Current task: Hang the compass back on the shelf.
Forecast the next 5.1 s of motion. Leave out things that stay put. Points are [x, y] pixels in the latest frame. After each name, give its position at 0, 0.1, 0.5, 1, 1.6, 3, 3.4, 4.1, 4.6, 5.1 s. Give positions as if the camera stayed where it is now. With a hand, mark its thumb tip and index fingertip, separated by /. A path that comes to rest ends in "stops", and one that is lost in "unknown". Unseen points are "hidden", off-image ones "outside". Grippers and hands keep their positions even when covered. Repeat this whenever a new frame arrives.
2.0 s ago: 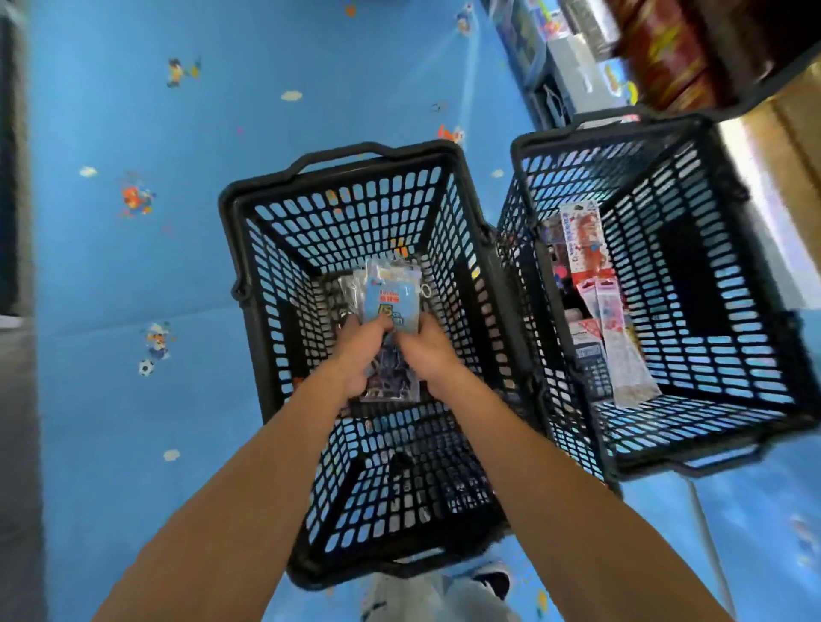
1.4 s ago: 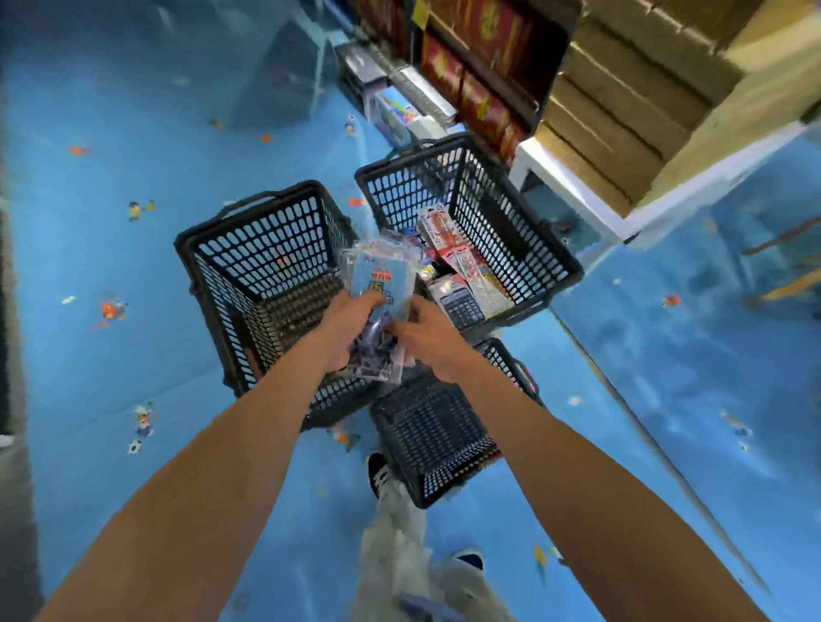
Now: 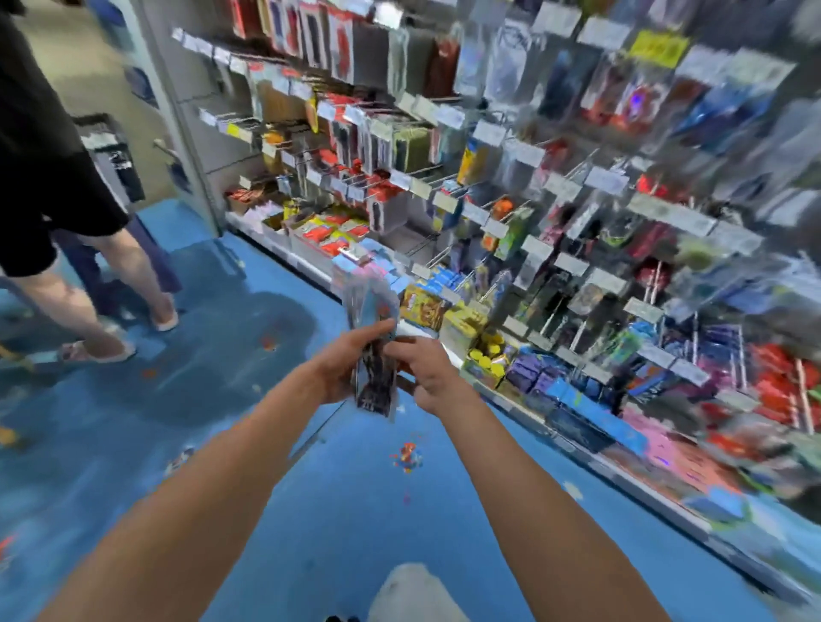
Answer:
blue compass pack: [376, 353] [405, 314] [479, 188] [534, 108] [538, 85] [559, 61] [553, 42] [552, 16] outside outside
clear stationery pack with red and blue label: hidden hidden hidden [488, 84] outside outside [532, 9] [533, 6] [535, 94] [538, 94]
11.90 price tag holder: [557, 18] [557, 18] [557, 18] [557, 18] hidden outside hidden hidden outside outside
left hand: [393, 333]/[409, 365] [423, 304]/[438, 326] [486, 178]/[496, 201] [505, 77]/[504, 99] outside [516, 11]/[512, 11] [525, 22]/[542, 22] outside/[546, 13] outside outside
right hand: [381, 355]/[382, 352] [406, 323]/[407, 318] [478, 195]/[474, 187] [542, 104]/[553, 111] [546, 100]/[550, 88] [553, 75]/[552, 91] [567, 48]/[554, 65] [528, 22]/[535, 8] [537, 88]/[536, 100] [543, 97]/[540, 96]

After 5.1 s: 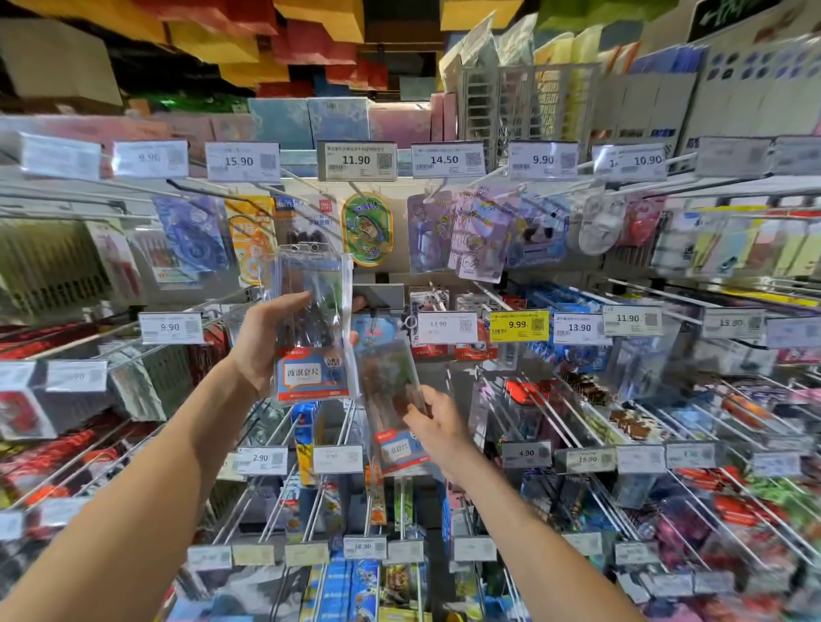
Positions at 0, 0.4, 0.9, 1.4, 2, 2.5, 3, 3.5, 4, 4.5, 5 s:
clear stationery pack with red and blue label: [391, 404] [387, 392] [385, 390] [385, 392] [387, 396] [388, 368] [378, 338] hidden hidden hidden hidden
clear stationery pack with red and blue label: [313, 327] [315, 332] [316, 334] [316, 334] [317, 335] [324, 335] [324, 335] [327, 336] [386, 429] [398, 404] [387, 392]
left hand: [316, 298]/[345, 311] [314, 303]/[346, 317] [312, 306]/[349, 313] [311, 308]/[342, 320] [317, 317]/[342, 325] [326, 326]/[344, 328] [326, 321]/[344, 331] [332, 316]/[356, 333] [308, 285]/[347, 303] [300, 286]/[344, 303] [305, 294]/[349, 311]
right hand: [400, 406]/[394, 405] [387, 389]/[388, 396] [387, 387]/[389, 398] [393, 401]/[390, 409] [395, 398]/[395, 414] [392, 364]/[395, 379] [363, 343]/[363, 362] [332, 356]/[354, 337] [395, 427]/[395, 418] [407, 403]/[409, 401] [399, 399]/[397, 391]

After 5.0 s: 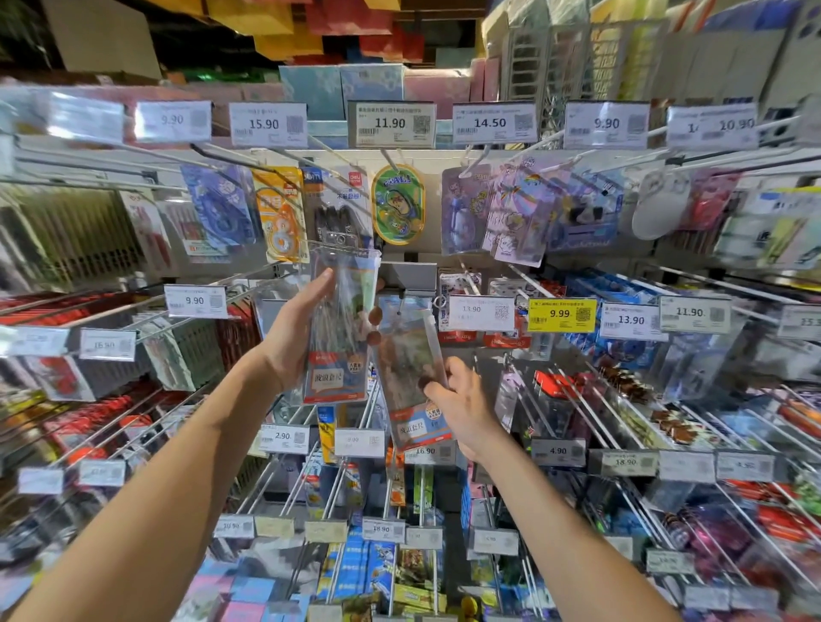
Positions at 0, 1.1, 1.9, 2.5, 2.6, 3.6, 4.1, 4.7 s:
clear stationery pack with red and blue label: [413, 378] [413, 346] hidden hidden hidden hidden hidden hidden
clear stationery pack with red and blue label: [340, 324] [348, 334] [405, 381] [412, 370] [412, 369] [416, 359] [405, 347] [405, 347]
11.90 price tag holder: [407, 277] [409, 278] [404, 277] [403, 277] [403, 277] [403, 309] stops
left hand: [330, 271]/[376, 291] [360, 313]/[380, 325] [357, 292]/[384, 286] [359, 289]/[388, 283] [361, 289]/[389, 282] [370, 347]/[382, 320] [392, 421]/[389, 392] [442, 539]/[431, 508]
right hand: [425, 386]/[423, 377] [421, 353]/[429, 353] [413, 410]/[412, 407] [416, 399]/[413, 393] [418, 401]/[417, 394] [420, 364]/[422, 369] [426, 425]/[428, 407] [484, 521]/[482, 505]

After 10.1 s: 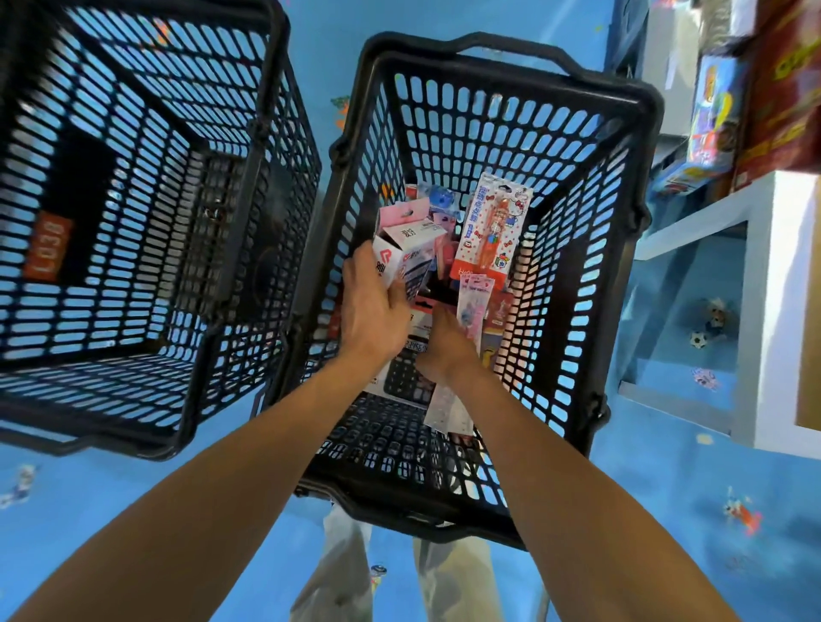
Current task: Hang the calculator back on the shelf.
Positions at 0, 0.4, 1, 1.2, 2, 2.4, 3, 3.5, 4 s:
calculator box with pink hang tab: [410, 260] [411, 260] [406, 268] [404, 262] [370, 286] [263, 388] hidden hidden hidden
calculator box with red hang tab: [403, 365] [408, 368] [404, 390] [406, 384] [447, 395] [295, 519] outside outside outside
left hand: [393, 285]/[377, 245] [390, 287]/[378, 244] [387, 283]/[378, 247] [388, 276]/[376, 234] [363, 288]/[343, 217] [261, 318]/[326, 323] outside/[126, 583] outside unknown
right hand: [422, 361]/[438, 304] [436, 356]/[440, 329] [430, 379]/[436, 347] [426, 371]/[443, 343] [502, 336]/[497, 317] [381, 390]/[375, 371] [95, 613]/[162, 514] outside outside

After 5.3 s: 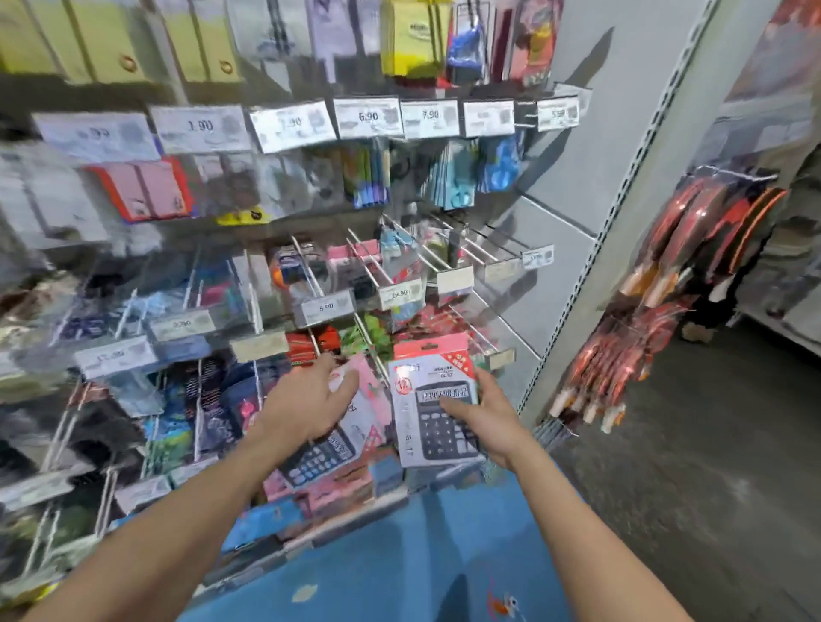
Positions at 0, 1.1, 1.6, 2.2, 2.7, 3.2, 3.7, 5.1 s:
calculator box with pink hang tab: [327, 433] [354, 381] [354, 371] [364, 367] [372, 354] [387, 350] [399, 349] [391, 331]
calculator box with red hang tab: [436, 404] [411, 370] [408, 358] [392, 312] [388, 327] [388, 327] [388, 327] hidden
28.90 price tag holder: [402, 294] [402, 294] [403, 288] [403, 283] [403, 284] [398, 281] [401, 283] [402, 267]
left hand: [354, 370]/[334, 375] [391, 350]/[383, 306] [384, 337]/[380, 296] [388, 334]/[381, 293] [393, 337]/[377, 288] [378, 318]/[371, 281] [371, 329]/[385, 297] [349, 321]/[376, 292]
right hand: [434, 402]/[454, 366] [407, 354]/[414, 325] [402, 341]/[404, 314] [378, 318]/[384, 281] [381, 366]/[382, 356] [401, 352]/[399, 336] [414, 346]/[409, 325] [406, 319]/[399, 314]

